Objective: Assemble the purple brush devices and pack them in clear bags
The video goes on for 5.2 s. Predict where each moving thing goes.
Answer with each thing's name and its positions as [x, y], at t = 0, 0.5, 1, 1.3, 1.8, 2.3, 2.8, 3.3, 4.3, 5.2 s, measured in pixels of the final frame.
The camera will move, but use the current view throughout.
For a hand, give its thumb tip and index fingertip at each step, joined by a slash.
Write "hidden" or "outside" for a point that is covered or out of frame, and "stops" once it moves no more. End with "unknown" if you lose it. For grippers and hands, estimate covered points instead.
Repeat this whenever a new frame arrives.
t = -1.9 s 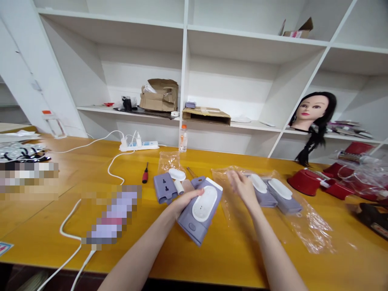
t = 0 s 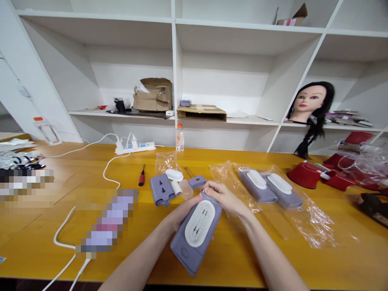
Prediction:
purple brush body: [198, 228] [196, 223] [187, 202] [191, 206] [190, 195] [190, 201] [187, 193] [175, 185] [172, 181] [172, 180]
purple end cap with spring: [186, 256] [185, 250] [186, 226] [189, 230] [191, 216] [194, 227] [190, 216] [187, 202] [181, 203] [187, 199]
white oval brush head: [199, 223] [196, 218] [186, 197] [193, 201] [197, 189] [197, 189] [195, 185] [206, 181] [193, 212] hidden
white lint roller: hidden [221, 182] [210, 187] [203, 190] stops
left hand: [204, 193]/[217, 207] [198, 189]/[212, 203] [183, 176]/[197, 182] [190, 180]/[195, 183] [187, 179]/[191, 175] [188, 183]/[191, 178] [182, 177]/[191, 177] [163, 176]/[176, 173] [153, 172]/[175, 163] [180, 177]/[178, 171]
right hand: [205, 190]/[205, 196] [224, 172]/[219, 177] [201, 190]/[205, 188] [209, 179]/[207, 182] [196, 182]/[195, 176] [198, 180]/[199, 183] [194, 183]/[195, 182] [213, 171]/[207, 175] [194, 197]/[188, 192] [190, 204]/[191, 190]

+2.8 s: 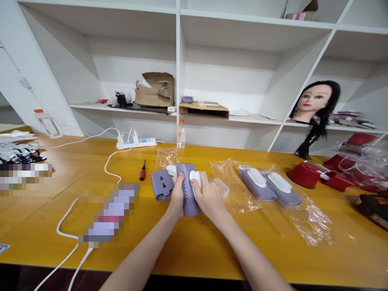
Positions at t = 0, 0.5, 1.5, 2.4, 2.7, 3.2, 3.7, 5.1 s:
purple brush body: [189, 189] [176, 181] [173, 177] [174, 176] [183, 179] [191, 183] [192, 185] [183, 182]
purple end cap with spring: [191, 211] [188, 197] [182, 198] [188, 195] [192, 202] [195, 208] [196, 211] [193, 202]
white oval brush head: [196, 181] [207, 177] [194, 207] hidden hidden hidden hidden hidden
left hand: [183, 173]/[193, 174] [164, 171]/[177, 169] [155, 167]/[177, 159] [182, 173]/[179, 167] [183, 179]/[193, 172] [191, 180]/[191, 172] [193, 180]/[192, 181] [188, 179]/[191, 175]
right hand: [195, 179]/[196, 179] [214, 167]/[208, 171] [195, 193]/[189, 188] [191, 199]/[192, 186] [194, 201]/[193, 193] [192, 210]/[191, 201] [192, 212]/[192, 206] [183, 215]/[188, 185]

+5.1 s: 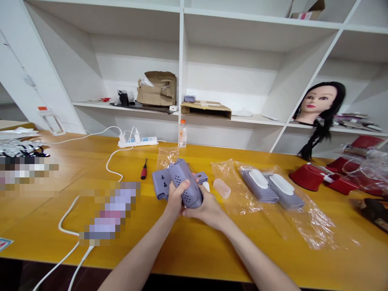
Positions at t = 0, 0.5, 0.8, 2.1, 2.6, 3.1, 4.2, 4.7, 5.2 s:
purple brush body: [184, 182] [181, 180] [182, 180] [176, 185] [181, 189] [184, 192] [179, 180] [154, 170] [171, 171]
purple end cap with spring: [194, 202] [195, 199] [196, 199] [190, 210] [194, 219] [194, 224] [191, 199] [206, 190] [229, 175]
left hand: [189, 179]/[192, 175] [181, 180]/[183, 168] [179, 179]/[183, 168] [171, 189]/[185, 172] [174, 202]/[189, 177] [178, 201]/[185, 175] [185, 181]/[184, 170] [152, 163]/[157, 160] [174, 168]/[164, 160]
right hand: [183, 215]/[189, 185] [185, 213]/[190, 182] [187, 215]/[191, 184] [196, 208]/[188, 195] [197, 218]/[190, 202] [196, 226]/[190, 209] [181, 213]/[184, 184] [197, 205]/[203, 178] [220, 174]/[231, 166]

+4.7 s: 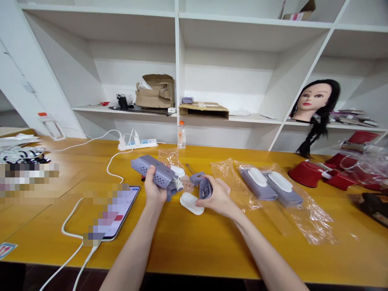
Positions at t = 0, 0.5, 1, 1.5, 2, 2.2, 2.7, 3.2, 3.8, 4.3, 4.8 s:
purple brush body: [154, 171] [170, 171] [189, 182] [187, 180] [229, 230] [236, 229] [225, 224] stops
purple end cap with spring: [206, 189] [228, 174] [224, 175] [220, 176] [222, 175] [220, 174] [213, 178] [201, 178] [205, 179] [206, 175] [205, 176]
left hand: [152, 165]/[156, 162] [173, 169]/[164, 162] [193, 179]/[185, 165] [189, 174]/[191, 172] [229, 262]/[236, 212] [239, 258]/[238, 212] [202, 179]/[200, 171] [205, 186]/[196, 168] [207, 188]/[200, 172] [206, 186]/[200, 177] [207, 188]/[202, 175]
right hand: [197, 204]/[202, 177] [219, 174]/[229, 166] [216, 170]/[222, 169] [216, 176]/[215, 171] [221, 172]/[226, 168] [215, 174]/[223, 171] [211, 189]/[220, 166] [209, 192]/[212, 181] [211, 189]/[209, 180] [213, 187]/[213, 177] [212, 187]/[209, 178]

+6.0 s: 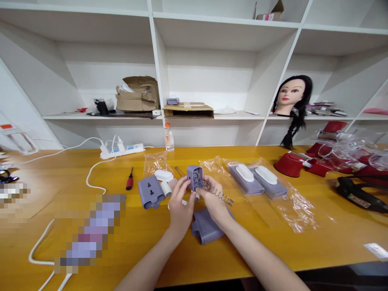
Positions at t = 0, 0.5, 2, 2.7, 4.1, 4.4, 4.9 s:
purple end cap with spring: [195, 178] [196, 178] [193, 183] [194, 186] [188, 181] [190, 187] [211, 180]
left hand: [194, 192]/[193, 181] [194, 193]/[192, 183] [191, 191]/[187, 179] [193, 193]/[191, 181] [186, 186]/[186, 182] [187, 187]/[190, 188] [186, 203]/[187, 194]

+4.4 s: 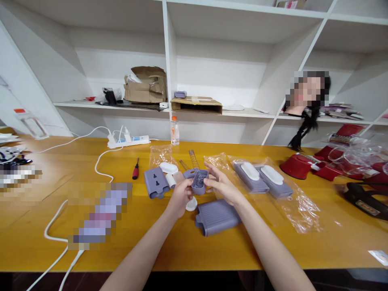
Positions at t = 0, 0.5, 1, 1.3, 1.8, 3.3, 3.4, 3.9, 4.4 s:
purple brush body: [218, 217] [218, 217] [218, 217] [222, 215] [222, 208] [160, 169] [161, 169] [177, 174] [179, 175]
purple end cap with spring: [196, 181] [218, 175] [221, 174] [222, 175] [224, 174] [214, 187] [214, 188] [204, 188] [203, 187]
left hand: [193, 181]/[196, 182] [195, 196]/[196, 187] [222, 251]/[226, 233] [224, 240]/[216, 196] [220, 228]/[217, 200] [157, 166]/[165, 158] [160, 167]/[166, 158] [178, 172]/[185, 166] [183, 176]/[186, 169]
right hand: [204, 180]/[203, 165] [221, 172]/[220, 166] [224, 172]/[222, 165] [226, 173]/[223, 166] [227, 172]/[225, 166] [213, 185]/[208, 176] [212, 185]/[208, 176] [201, 184]/[200, 175] [203, 179]/[202, 174]

